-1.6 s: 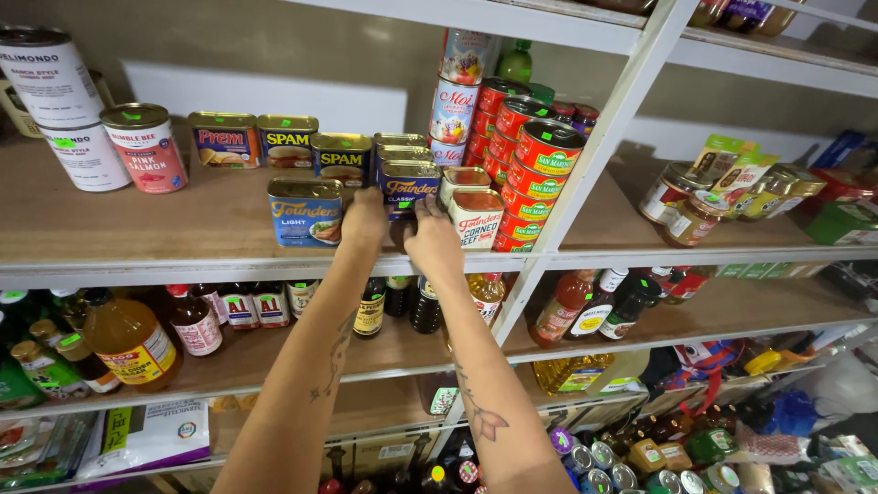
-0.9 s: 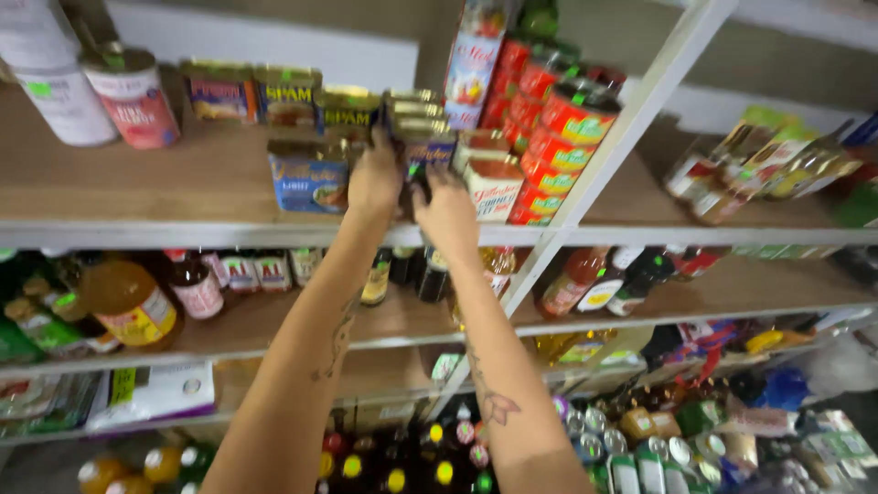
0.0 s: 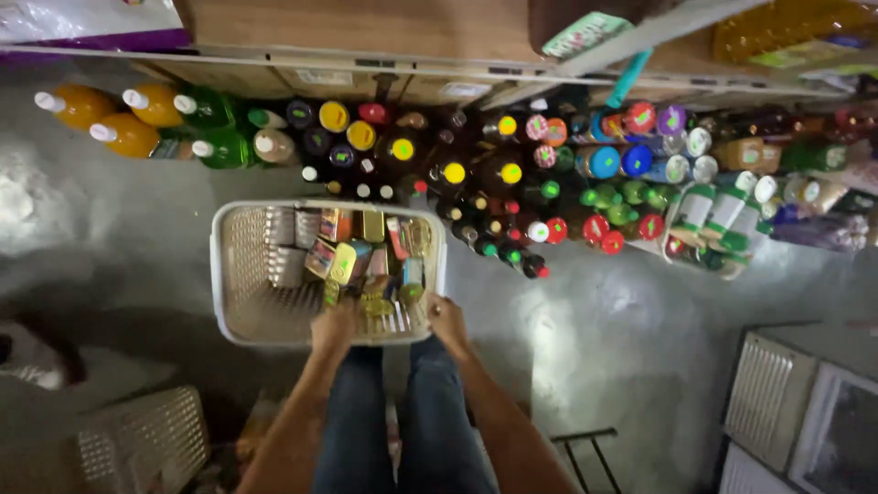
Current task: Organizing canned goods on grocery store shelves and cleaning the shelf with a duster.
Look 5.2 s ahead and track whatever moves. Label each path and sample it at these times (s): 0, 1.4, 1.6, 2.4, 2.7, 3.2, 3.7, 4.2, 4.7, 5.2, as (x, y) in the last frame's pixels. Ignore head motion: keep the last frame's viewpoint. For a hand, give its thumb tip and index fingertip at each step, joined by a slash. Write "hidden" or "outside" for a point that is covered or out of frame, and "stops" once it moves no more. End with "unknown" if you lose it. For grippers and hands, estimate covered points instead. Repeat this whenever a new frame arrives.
dark blue Founders Classic can: hidden (488, 342) (691, 362) hidden hidden hidden hidden hidden hidden hidden
left hand: (354, 309)/(351, 308) (467, 361)/(439, 297) (607, 371)/(583, 255) unknown
right hand: (430, 304)/(426, 287) (497, 368)/(527, 290) (628, 367)/(733, 254) unknown

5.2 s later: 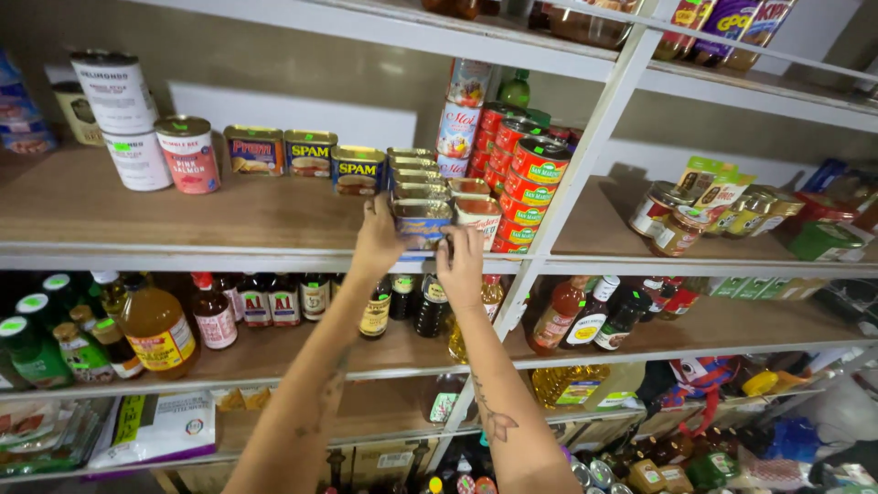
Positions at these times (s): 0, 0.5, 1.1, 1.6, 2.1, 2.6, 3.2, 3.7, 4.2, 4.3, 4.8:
left hand: (417, 237)/(390, 196) (417, 242)/(403, 208) (419, 245)/(391, 206) (417, 245)/(391, 206) (416, 243)/(392, 206) (372, 162)/(411, 171) (371, 148)/(415, 158) (374, 147)/(417, 160) (368, 149)/(398, 164) (358, 149)/(375, 166) (338, 157)/(341, 164)

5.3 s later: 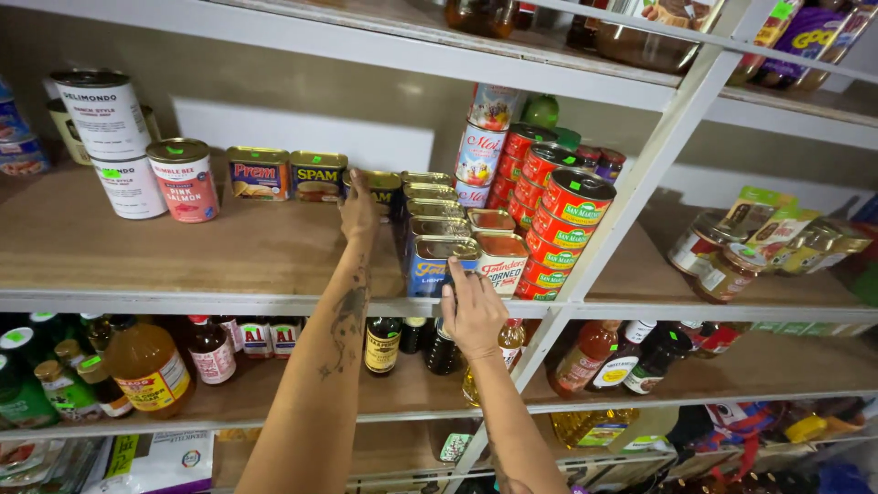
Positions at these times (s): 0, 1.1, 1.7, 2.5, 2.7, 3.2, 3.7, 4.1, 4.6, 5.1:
dark blue SPAM can: hidden hidden hidden outside outside outside outside outside outside (329, 244)
left hand: (356, 170)/(360, 177) (363, 165)/(327, 162) outside/(292, 481) outside outside outside outside outside (374, 490)/(356, 399) (368, 255)/(323, 191)

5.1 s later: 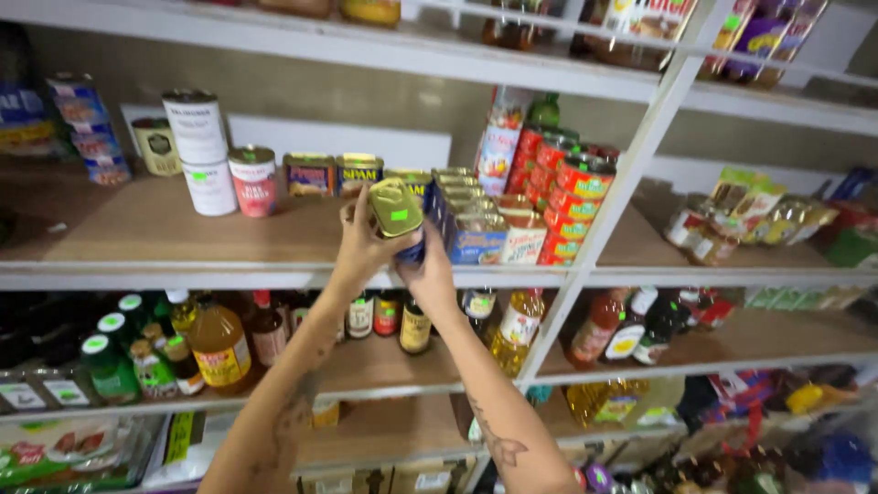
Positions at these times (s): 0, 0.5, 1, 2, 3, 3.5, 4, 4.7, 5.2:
dark blue SPAM can: (398, 220) (400, 212) (404, 231) (411, 214) (411, 212) (415, 213) (391, 223) stops
left hand: (414, 237)/(372, 186) (387, 225)/(380, 188) (364, 213)/(368, 205) (392, 237)/(381, 216) (397, 238)/(383, 206) (388, 235)/(387, 208) (389, 230)/(382, 212) outside outside
right hand: (399, 258)/(423, 218) (395, 256)/(408, 224) (401, 257)/(427, 220) (399, 245)/(408, 223) (408, 246)/(410, 223) (409, 246)/(408, 225) (410, 236)/(408, 222) outside outside

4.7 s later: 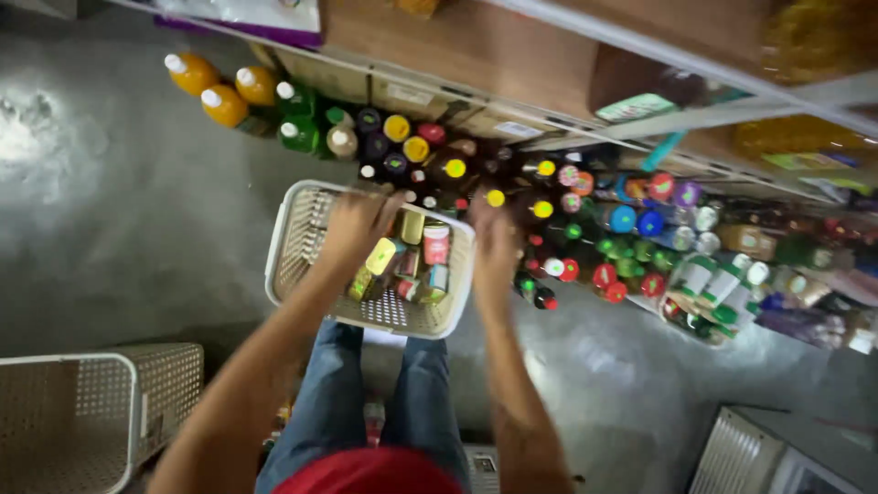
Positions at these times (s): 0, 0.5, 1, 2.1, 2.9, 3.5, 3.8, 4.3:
blue SPAM can with gold lid: (361, 284) (361, 284) (363, 249) (402, 247) hidden hidden hidden hidden
left hand: (400, 197)/(395, 188) (354, 280)/(355, 273) (371, 248)/(364, 238) (395, 260)/(366, 169) unknown
right hand: (484, 218)/(494, 209) (400, 277)/(400, 270) (387, 259)/(394, 250) (438, 241)/(483, 191) unknown

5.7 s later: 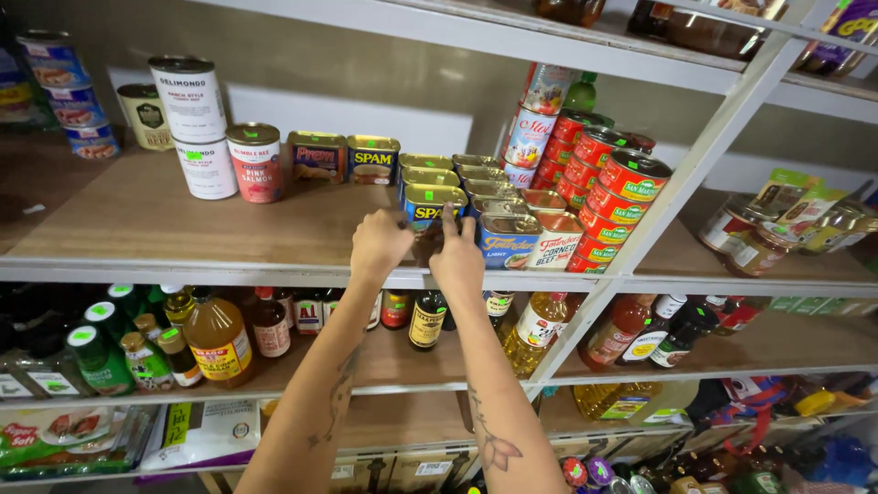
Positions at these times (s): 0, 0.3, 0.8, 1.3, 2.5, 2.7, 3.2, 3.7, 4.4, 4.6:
blue SPAM can with gold lid: (434, 209) (404, 237) stops
blue SPAM can with gold lid: hidden hidden hidden outside outside outside outside outside (399, 260) (400, 262)
left hand: (409, 221)/(407, 221) (399, 241)/(404, 251) outside outside outside outside outside outside (383, 287)/(365, 254) (387, 285)/(367, 259)
right hand: (444, 253)/(449, 202) (449, 275)/(456, 260) outside outside outside outside outside outside (418, 286)/(416, 236) (423, 284)/(418, 242)

